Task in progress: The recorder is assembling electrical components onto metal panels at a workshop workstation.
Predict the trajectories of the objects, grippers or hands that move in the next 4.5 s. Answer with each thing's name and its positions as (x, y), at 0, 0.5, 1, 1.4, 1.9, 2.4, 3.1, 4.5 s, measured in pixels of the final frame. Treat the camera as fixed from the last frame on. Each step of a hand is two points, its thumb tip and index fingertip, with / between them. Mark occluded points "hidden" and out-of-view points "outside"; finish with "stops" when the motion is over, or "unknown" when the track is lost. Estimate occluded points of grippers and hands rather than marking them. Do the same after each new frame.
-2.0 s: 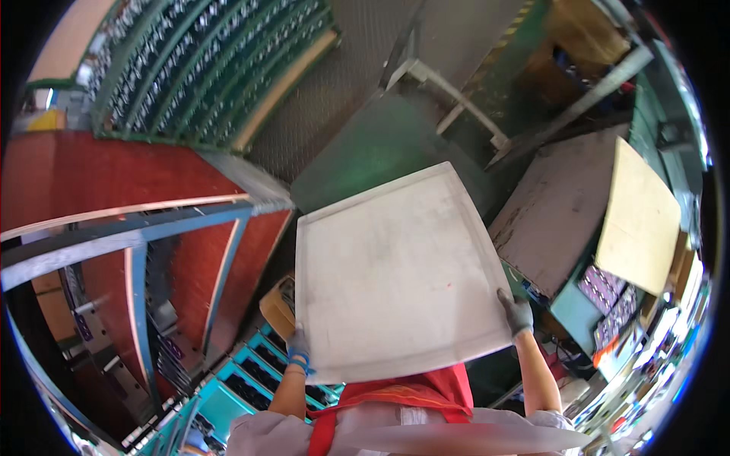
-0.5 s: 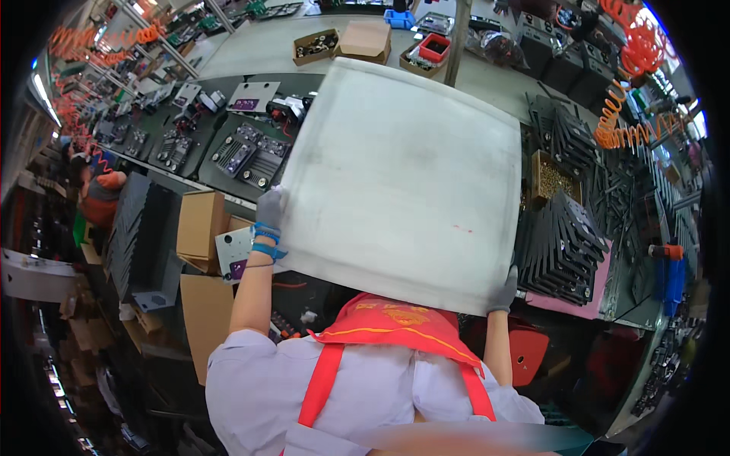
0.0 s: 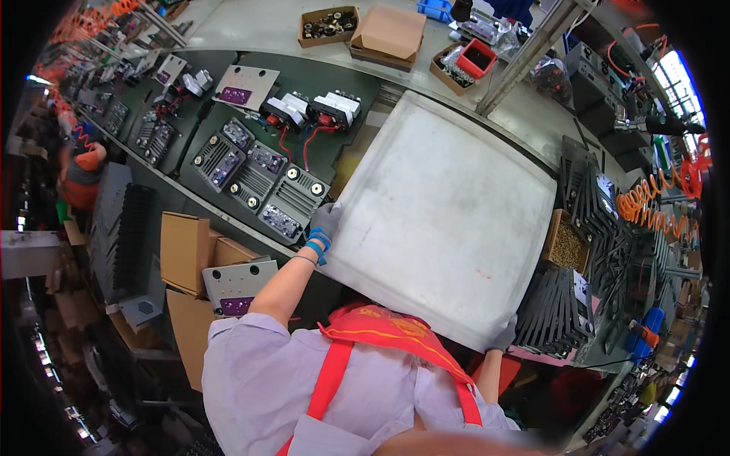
silver plate with purple circuit board: (242, 287) (242, 287) (252, 283) (253, 288) (409, 180) (428, 129) stops
dark vented panel with circuit board: (293, 203) (293, 203) (293, 203) (293, 203) (293, 203) (293, 203) (295, 205) (415, 256)
dark vented panel with two circuit boards: (222, 154) (222, 154) (222, 154) (222, 154) (222, 154) (222, 154) (230, 153) (374, 220)
left hand: (337, 200)/(337, 208) (344, 227)/(335, 217) (237, 299)/(248, 293) (240, 301)/(242, 291) (385, 176)/(393, 174) (409, 158)/(408, 166) (216, 181)/(222, 181) (403, 238)/(409, 232)
right hand: (514, 313)/(503, 312) (506, 290)/(512, 290) (506, 279)/(511, 279) (500, 287)/(503, 287) (488, 305)/(500, 301) (447, 301)/(452, 296) (328, 218)/(334, 216) (429, 290)/(433, 275)

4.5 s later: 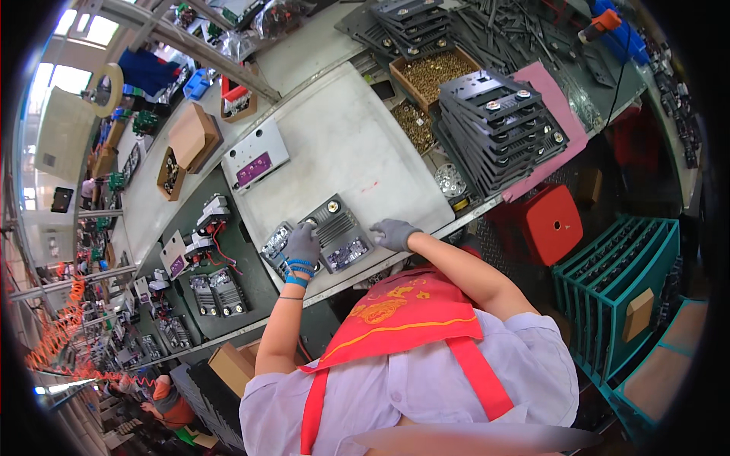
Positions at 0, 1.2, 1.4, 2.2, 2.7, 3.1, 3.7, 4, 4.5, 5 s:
red plastic stool: (538, 225) (538, 225) (561, 250) (557, 255) (565, 261) (574, 259) stops
closed cardboard box: (639, 313) (639, 313) (639, 313) (639, 313) (639, 313) (626, 321) stops
left hand: (311, 234)/(312, 227) outside outside (628, 125)/(626, 126) (624, 146)/(621, 147) (653, 175)/(649, 175) (660, 195)/(657, 196) (663, 185)/(660, 186) (656, 185)/(652, 184) (662, 202)/(659, 201)
right hand: (377, 240)/(374, 225) (529, 285)/(526, 290) (546, 258)/(544, 258) (583, 259)/(578, 261) (594, 248)/(589, 251) (626, 326)/(612, 333) (622, 319)/(613, 317) (617, 318)/(609, 313) (626, 313)/(618, 304) (625, 303)/(618, 305)

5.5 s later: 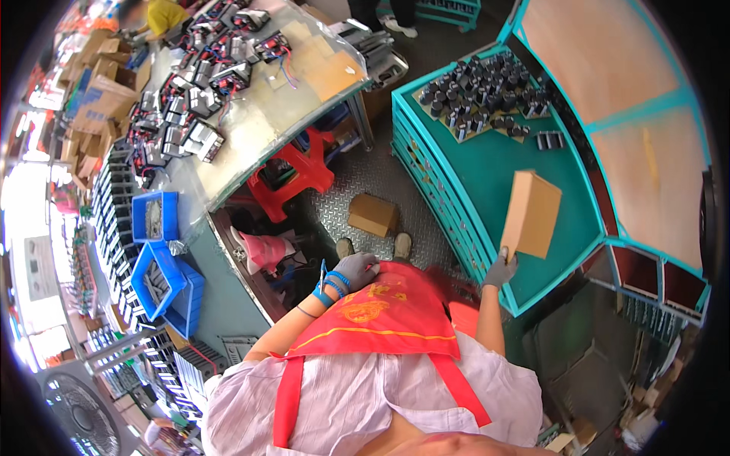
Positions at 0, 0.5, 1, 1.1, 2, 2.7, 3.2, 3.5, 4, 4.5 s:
closed cardboard box: (530, 214) (373, 206) (314, 275) (323, 272) (325, 260) (315, 134) (291, 130) (274, 127) (274, 127) hidden
cardboard box with open flaps: (373, 214) (373, 214) (373, 214) (372, 218) (371, 200) (271, 84) (248, 87) (256, 90) (260, 86) (336, 80)
left hand: (380, 268)/(376, 264) (353, 221)/(355, 215) (308, 283)/(309, 286) (317, 281)/(317, 282) (323, 268)/(319, 269) (293, 131)/(299, 123) (265, 103)/(260, 94) (269, 98)/(260, 82) (264, 91)/(256, 76) (455, 63)/(452, 70)
right hand: (506, 249)/(512, 251) (381, 259)/(383, 253) (384, 238)/(386, 243) (388, 229)/(392, 235) (400, 218)/(399, 216) (331, 97)/(336, 86) (299, 86)/(309, 79) (294, 93)/(310, 81) (364, 232)/(367, 233) (380, 374)/(382, 368)

